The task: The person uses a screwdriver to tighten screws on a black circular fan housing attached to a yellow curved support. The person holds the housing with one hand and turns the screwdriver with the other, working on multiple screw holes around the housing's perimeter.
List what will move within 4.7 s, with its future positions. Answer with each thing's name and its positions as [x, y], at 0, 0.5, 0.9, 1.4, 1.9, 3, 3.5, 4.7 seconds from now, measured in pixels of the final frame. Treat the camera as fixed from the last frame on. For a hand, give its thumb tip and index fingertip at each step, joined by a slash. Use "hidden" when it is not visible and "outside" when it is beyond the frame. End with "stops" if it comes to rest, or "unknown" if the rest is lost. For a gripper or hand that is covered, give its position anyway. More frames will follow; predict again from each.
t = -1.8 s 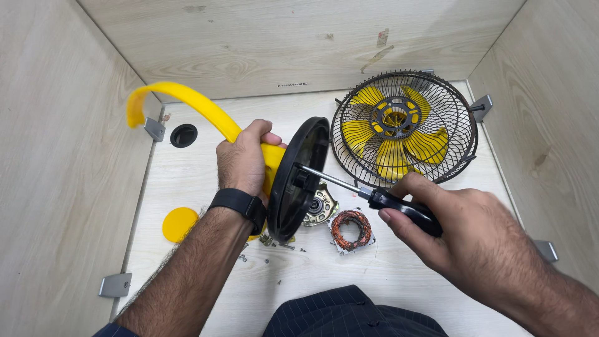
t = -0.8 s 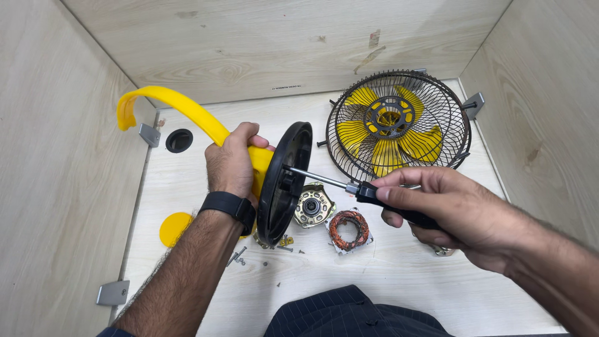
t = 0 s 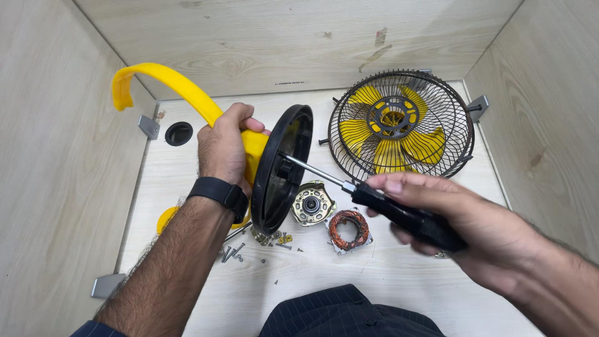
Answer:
black round fan base with yellow curved support: [258, 149] [266, 166] [263, 163] [261, 164] [253, 143] [244, 150] [245, 141] [237, 134]
black-handled screwdriver: [362, 194] [373, 210] [366, 198] [365, 196] [357, 196] [359, 185] [360, 187] [354, 190]
left hand: [246, 110]/[256, 126] [259, 133]/[266, 146] [255, 131]/[261, 141] [251, 130]/[259, 142] [243, 104]/[251, 119] [243, 110]/[245, 127] [243, 103]/[246, 119] [228, 90]/[236, 108]
right hand: [391, 181]/[378, 187] [390, 200]/[396, 234] [377, 225]/[383, 193] [372, 216]/[376, 184] [383, 185]/[371, 209] [368, 210]/[372, 176] [367, 213]/[374, 175] [373, 212]/[377, 205]

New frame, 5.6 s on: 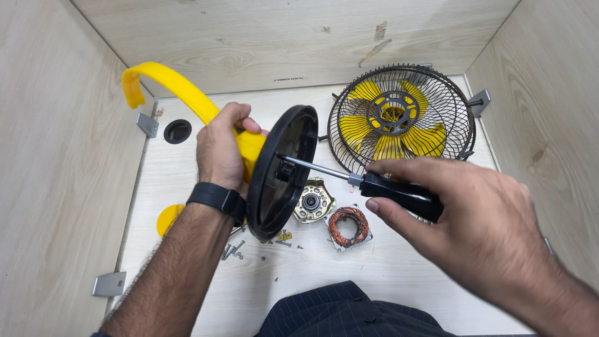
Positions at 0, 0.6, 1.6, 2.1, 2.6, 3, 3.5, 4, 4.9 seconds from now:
black round fan base with yellow curved support: [254, 150] [252, 148] [262, 147] [267, 158] [263, 161] [258, 165] [254, 152] [243, 147] [260, 159]
black-handled screwdriver: [371, 184] [364, 195] [365, 201] [368, 212] [367, 204] [363, 207] [363, 208] [364, 188] [369, 218]
left hand: [243, 107]/[251, 125] [241, 107]/[250, 125] [249, 101]/[257, 120] [256, 118]/[264, 135] [251, 124]/[259, 138] [243, 126]/[254, 140] [243, 111]/[252, 129] [241, 108]/[247, 127] [251, 118]/[261, 134]
right hand: [374, 205]/[378, 169] [389, 176]/[386, 225] [400, 197]/[383, 218] [386, 213]/[379, 232] [371, 227]/[380, 196] [394, 216]/[381, 202] [391, 209]/[372, 215] [377, 214]/[374, 183] [392, 211]/[388, 237]

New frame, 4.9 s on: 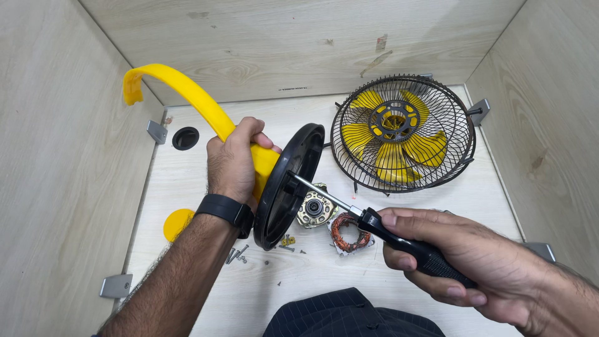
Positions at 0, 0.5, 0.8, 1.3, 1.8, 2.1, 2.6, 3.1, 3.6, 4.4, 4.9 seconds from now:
black round fan base with yellow curved support: [266, 164] [255, 149] [255, 152] [248, 151] [280, 171] [279, 194] [282, 202] [285, 199] [284, 180] [285, 173] [282, 191]
black-handled screwdriver: [370, 220] [359, 200] [361, 203] [361, 193] [389, 192] [393, 209] [395, 222] [396, 220] [398, 201] [396, 208] [402, 216]
left hand: [258, 125]/[267, 140] [246, 111]/[253, 126] [247, 114]/[254, 130] [247, 110]/[264, 120] [278, 160]/[282, 147] [291, 183]/[293, 151] [294, 187]/[294, 166] [298, 181]/[295, 158] [294, 160]/[288, 141] [292, 175]/[281, 143] [287, 168]/[288, 154]
right hand: [392, 213]/[388, 239] [365, 217]/[367, 192] [364, 227]/[371, 194] [405, 190]/[373, 188] [420, 184]/[403, 183] [409, 210]/[399, 198] [405, 220]/[397, 215] [410, 211]/[409, 243] [402, 214]/[408, 200] [412, 213]/[423, 238] [415, 223]/[423, 234]

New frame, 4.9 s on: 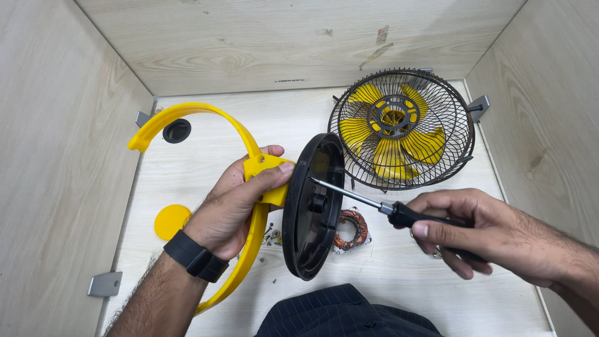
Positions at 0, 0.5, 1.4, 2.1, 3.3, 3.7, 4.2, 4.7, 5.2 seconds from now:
black round fan base with yellow curved support: [277, 190] [278, 193] [267, 184] [262, 192] [253, 174] [269, 189] [258, 195] [252, 188] [248, 179]
black-handled screwdriver: [401, 215] [396, 220] [383, 204] [378, 225] [373, 196] [388, 215] [386, 210] [374, 210] [367, 212]
left hand: [283, 166]/[283, 151] [285, 173]/[278, 151] [279, 169]/[267, 152] [272, 174]/[262, 157] [262, 153]/[249, 139] [281, 172]/[268, 154] [270, 174]/[260, 158] [263, 170]/[251, 151] [259, 160]/[245, 141]
right hand: [413, 224]/[422, 235] [427, 212]/[408, 240] [386, 228]/[397, 196] [398, 215]/[384, 223] [409, 202]/[398, 225] [404, 204]/[407, 235] [401, 235]/[398, 202] [385, 220]/[389, 192] [401, 203]/[369, 226]

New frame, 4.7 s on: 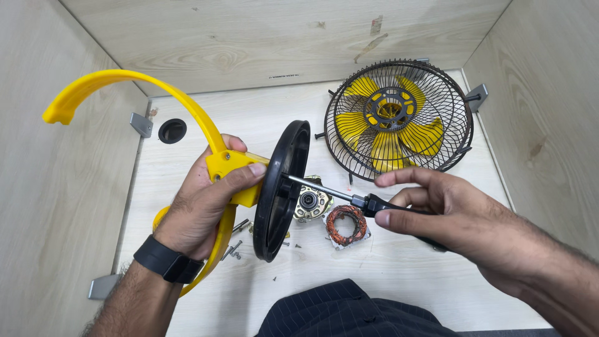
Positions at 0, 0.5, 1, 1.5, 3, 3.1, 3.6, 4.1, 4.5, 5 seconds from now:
black round fan base with yellow curved support: [247, 188] [243, 180] [249, 189] [243, 185] [235, 156] [237, 159] [228, 160] [233, 159] [224, 160] [227, 167]
black-handled screwdriver: [373, 206] [364, 209] [372, 207] [360, 204] [369, 181] [368, 186] [372, 190] [373, 175] [364, 171] [373, 187]
left hand: [258, 170]/[246, 150] [253, 159]/[239, 140] [261, 169]/[247, 150] [248, 164]/[236, 147] [240, 129]/[236, 118] [244, 134]/[240, 122] [236, 136]/[236, 121] [245, 135]/[241, 124] [231, 130]/[235, 126] [235, 139]/[236, 124]
right hand: [383, 216]/[387, 187] [399, 199]/[367, 224] [388, 229]/[389, 205] [382, 206]/[388, 213] [386, 203]/[395, 201] [382, 203]/[391, 210] [395, 194]/[398, 221] [381, 196]/[383, 158] [368, 206]/[377, 152] [408, 180]/[381, 189]

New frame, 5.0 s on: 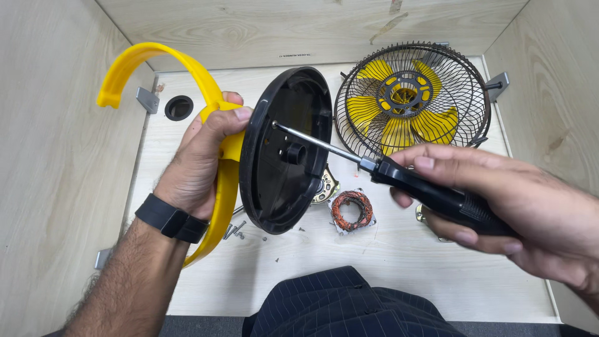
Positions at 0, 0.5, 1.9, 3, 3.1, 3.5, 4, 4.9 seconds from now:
black round fan base with yellow curved support: [234, 142] [262, 156] [248, 175] [273, 154] [274, 155] [267, 155] [258, 153] [237, 135]
black-handled screwdriver: [385, 170] [401, 180] [407, 201] [411, 183] [412, 183] [407, 188] [397, 185] [425, 108]
left hand: [243, 112]/[245, 99] [277, 135]/[265, 126] [257, 157]/[263, 133] [278, 129]/[272, 120] [281, 132]/[274, 122] [273, 132]/[264, 115] [262, 127]/[257, 111] [232, 99]/[260, 95]
right hand: [424, 164]/[393, 173] [415, 204]/[421, 170] [424, 203]/[432, 237] [445, 175]/[417, 211] [448, 172]/[426, 206] [442, 191]/[419, 212] [422, 184]/[421, 212] [430, 136]/[437, 145]

